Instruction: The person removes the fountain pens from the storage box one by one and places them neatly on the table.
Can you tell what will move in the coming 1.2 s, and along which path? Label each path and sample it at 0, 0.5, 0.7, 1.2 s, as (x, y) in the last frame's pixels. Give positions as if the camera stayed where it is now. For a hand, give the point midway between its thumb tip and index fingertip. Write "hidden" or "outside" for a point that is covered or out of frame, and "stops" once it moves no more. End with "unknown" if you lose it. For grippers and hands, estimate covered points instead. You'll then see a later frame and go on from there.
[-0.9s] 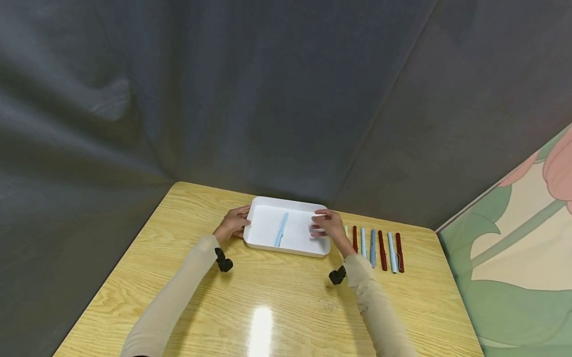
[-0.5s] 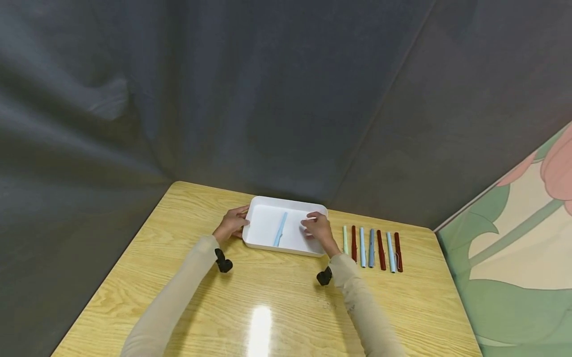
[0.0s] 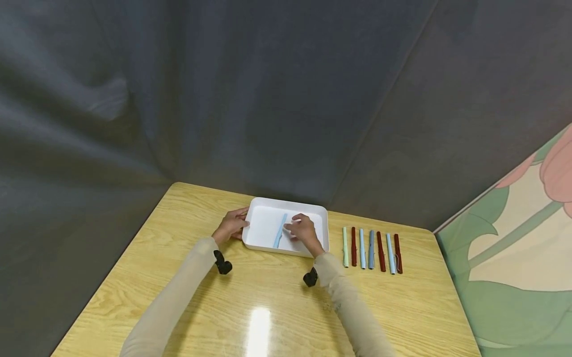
light blue fountain pen: (281, 231) (283, 231) (285, 231) (295, 230)

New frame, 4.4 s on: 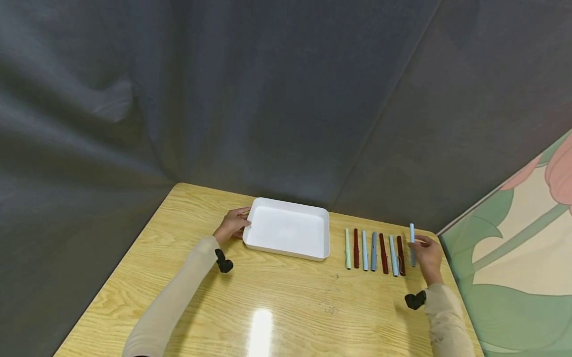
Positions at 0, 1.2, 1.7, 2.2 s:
light blue fountain pen: (413, 244) (412, 260) (413, 259) hidden
right hand: (418, 241) (418, 255) (420, 254) unknown

